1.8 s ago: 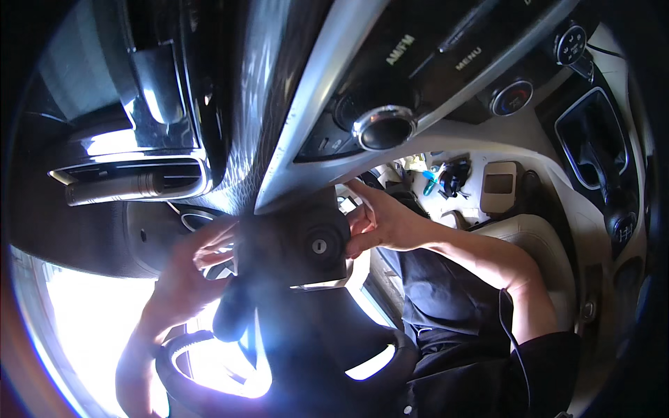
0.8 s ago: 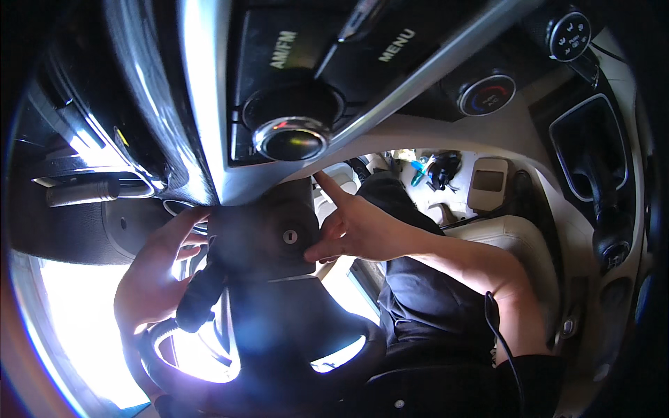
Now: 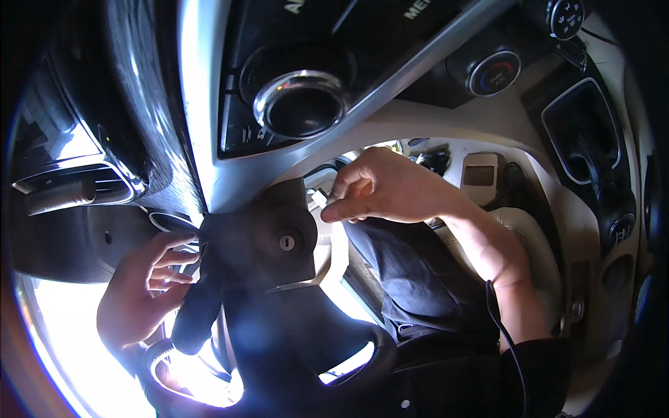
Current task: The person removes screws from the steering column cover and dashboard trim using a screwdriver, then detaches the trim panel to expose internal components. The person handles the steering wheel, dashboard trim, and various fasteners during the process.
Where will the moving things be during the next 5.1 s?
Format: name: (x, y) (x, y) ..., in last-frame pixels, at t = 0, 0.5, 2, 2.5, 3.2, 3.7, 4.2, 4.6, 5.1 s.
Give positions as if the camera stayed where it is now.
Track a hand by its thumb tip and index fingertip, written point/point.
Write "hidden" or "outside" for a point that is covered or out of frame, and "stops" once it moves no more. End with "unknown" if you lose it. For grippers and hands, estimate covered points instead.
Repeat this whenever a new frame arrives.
left hand: (184, 289)/(179, 247) (142, 364)/(127, 289) (364, 226)/(378, 207) (384, 234)/(406, 214) (327, 199)/(361, 162) (299, 205)/(313, 175) (303, 221)/(331, 203) (293, 232)/(332, 225) (371, 246)/(387, 248)
right hand: (319, 219)/(333, 203) (300, 207)/(330, 231) (435, 275)/(431, 232) (409, 352)/(402, 328) (436, 345)/(432, 303) (519, 227)/(536, 207) (524, 211)/(540, 214) (528, 212)/(541, 232) (511, 194)/(525, 236)

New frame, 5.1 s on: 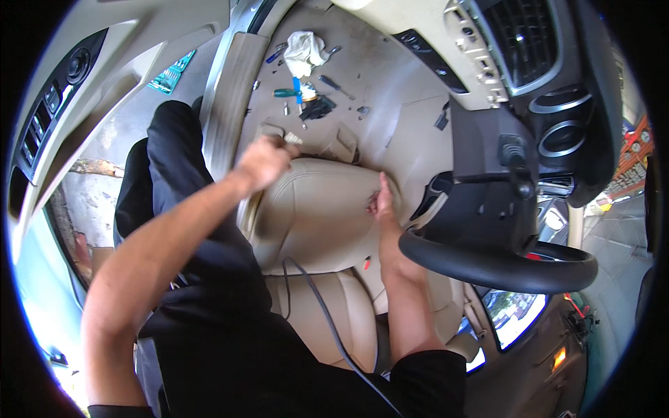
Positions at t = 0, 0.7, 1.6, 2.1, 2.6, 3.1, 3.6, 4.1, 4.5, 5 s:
green-handled screwdriver: (290, 93) (290, 93) (290, 93) (288, 94) (329, 103) (326, 97) (375, 134) (380, 180) (382, 173) (397, 180)
small black screw: hidden hidden hidden hidden hidden hidden (414, 66) (448, 120) (442, 119) (461, 152)
left hand: (294, 146)/(286, 155) (198, 92)/(193, 99) (223, 105)/(218, 105) (249, 110)/(254, 103) (254, 115)/(251, 116) (264, 100)/(268, 97) (424, 62)/(422, 64) (465, 119)/(445, 122) (458, 121)/(437, 120) (462, 150)/(452, 150)
right hand: (385, 172)/(377, 197) (343, 153)/(349, 154) (292, 132)/(301, 139) (293, 87)/(292, 98) (327, 99)/(323, 97) (320, 88)/(318, 84) (366, 125)/(375, 133) (373, 167)/(373, 183) (375, 159)/(374, 179) (390, 175)/(387, 176)

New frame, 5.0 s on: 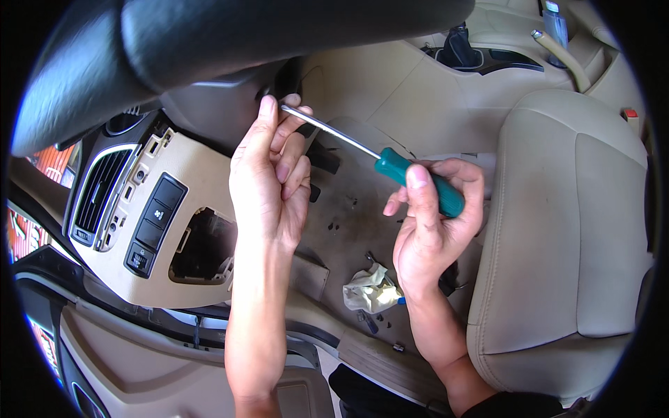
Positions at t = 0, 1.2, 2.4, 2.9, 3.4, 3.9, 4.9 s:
green-handled screwdriver: (389, 163) (341, 151) (350, 139) (352, 141) (349, 147) (347, 156) (357, 173)
small black screw: (272, 97) hidden hidden hidden hidden hidden (253, 93)
left hand: (259, 103)/(294, 105) (259, 102)/(290, 95) (282, 90)/(311, 103) (269, 89)/(301, 91) (269, 99)/(298, 90) (260, 105)/(293, 97) (237, 103)/(266, 83)
right hand: (419, 172)/(439, 169) (362, 163)/(387, 154) (386, 188)/(409, 156) (383, 184)/(405, 153) (380, 200)/(402, 165) (384, 211)/(406, 179) (399, 229)/(424, 198)

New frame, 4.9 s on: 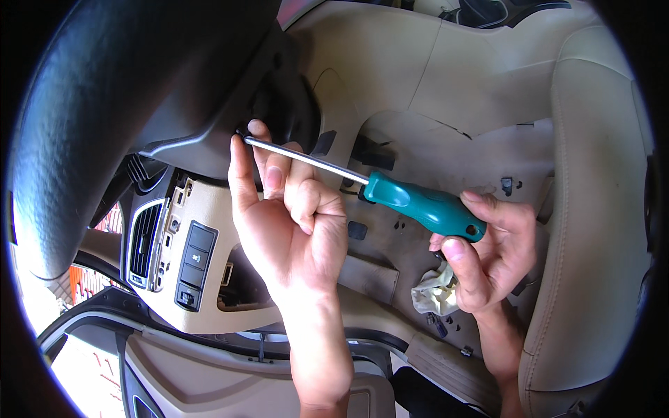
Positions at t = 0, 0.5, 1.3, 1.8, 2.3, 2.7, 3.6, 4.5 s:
green-handled screwdriver: (378, 189) (380, 185) (369, 186) (366, 181) (355, 178) (344, 170) (343, 176) (328, 188)
left hand: (231, 146)/(248, 119) (235, 146)/(257, 113) (236, 151)/(263, 109) (235, 151)/(265, 109) (241, 151)/(269, 112) (247, 143)/(278, 110) (245, 136)/(285, 125) (252, 139)/(295, 155)
right hand: (442, 245)/(469, 203) (444, 240)/(461, 199) (435, 234)/(448, 192) (430, 233)/(445, 192) (416, 229)/(431, 190) (400, 220)/(415, 178) (411, 212)/(418, 196) (389, 252)/(400, 206)

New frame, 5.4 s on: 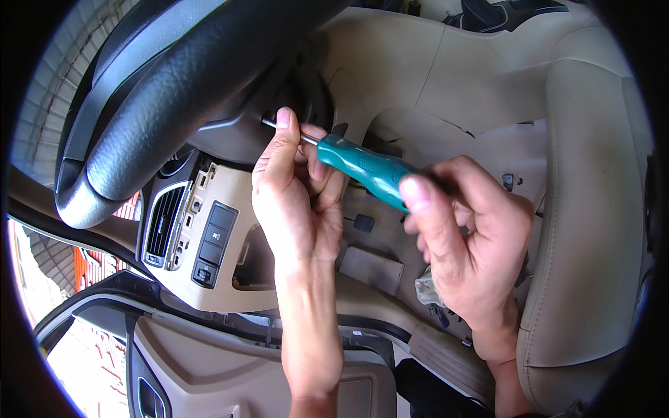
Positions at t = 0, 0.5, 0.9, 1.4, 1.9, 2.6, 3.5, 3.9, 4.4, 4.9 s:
green-handled screwdriver: (345, 157) (349, 162) (354, 152) (358, 150) (371, 154) (359, 153) (359, 148) (357, 150) (356, 153) (367, 158)
left hand: (273, 114)/(317, 128) (277, 116)/(314, 135) (271, 113)/(309, 122) (274, 122)/(308, 105) (260, 141)/(285, 109) (265, 131)/(288, 106) (269, 126)/(295, 108) (266, 129)/(293, 112) (269, 132)/(296, 113) (255, 142)/(283, 108)
right hand: (402, 199)/(414, 167) (396, 204)/(412, 157) (404, 189)/(425, 153) (406, 194)/(416, 142) (424, 198)/(438, 151) (406, 194)/(419, 147) (406, 190)/(414, 144) (408, 192)/(417, 143) (407, 194)/(417, 147) (417, 200)/(429, 157)

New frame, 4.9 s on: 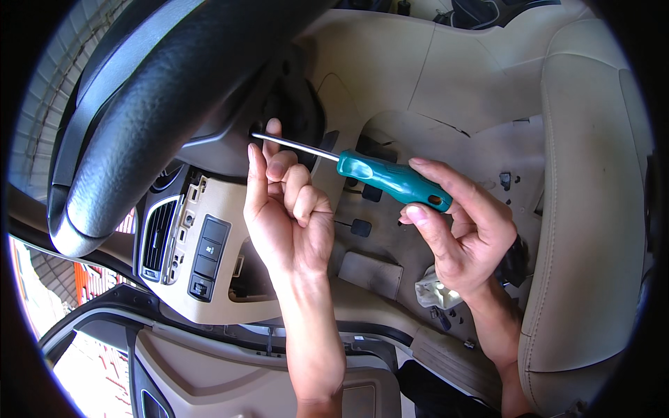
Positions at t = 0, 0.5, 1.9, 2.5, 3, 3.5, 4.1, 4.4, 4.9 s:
green-handled screwdriver: (358, 167) (363, 166) (413, 176) (443, 194) (435, 217) (489, 176) (449, 214) (429, 232) (418, 220)
small black screw: hidden hidden hidden (355, 218) (353, 242) hidden hidden hidden hidden
small black screw: hidden hidden hidden (352, 236) (347, 261) hidden hidden hidden hidden
left hand: (243, 154)/(270, 118) (244, 151)/(267, 112) (275, 173)/(285, 190) (335, 199)/(349, 187) (317, 229)/(353, 198) (422, 294)/(425, 310) (506, 357)/(506, 358) (500, 349)/(500, 348) (386, 302)/(394, 299)
right hand: (410, 208)/(421, 163) (418, 210)/(428, 166) (480, 205)/(477, 170) (512, 190)/(487, 178) (499, 191)/(476, 187) (540, 182)/(493, 196) (522, 194)/(488, 185) (502, 206)/(476, 199) (475, 194)/(462, 190)

